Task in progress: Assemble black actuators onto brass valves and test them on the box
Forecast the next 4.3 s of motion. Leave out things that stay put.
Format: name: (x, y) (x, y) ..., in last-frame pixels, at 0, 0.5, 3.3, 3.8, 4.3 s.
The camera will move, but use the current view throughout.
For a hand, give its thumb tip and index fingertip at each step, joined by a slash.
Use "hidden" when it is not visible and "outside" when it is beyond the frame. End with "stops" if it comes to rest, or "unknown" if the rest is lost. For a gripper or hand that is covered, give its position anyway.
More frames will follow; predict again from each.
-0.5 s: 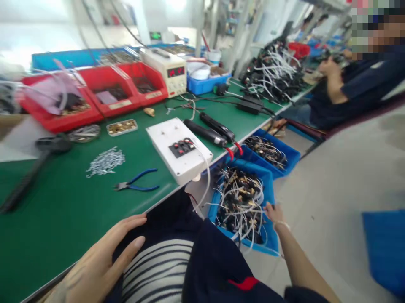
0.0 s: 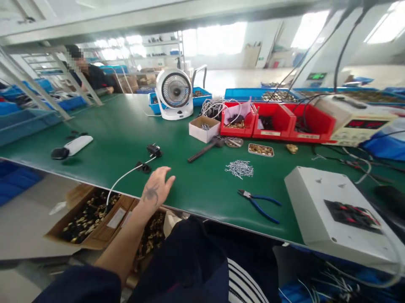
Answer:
black actuator with white cable: (154, 151) (155, 162) hidden hidden hidden
left hand: (173, 176)/(171, 169) (168, 178)/(165, 186) unknown

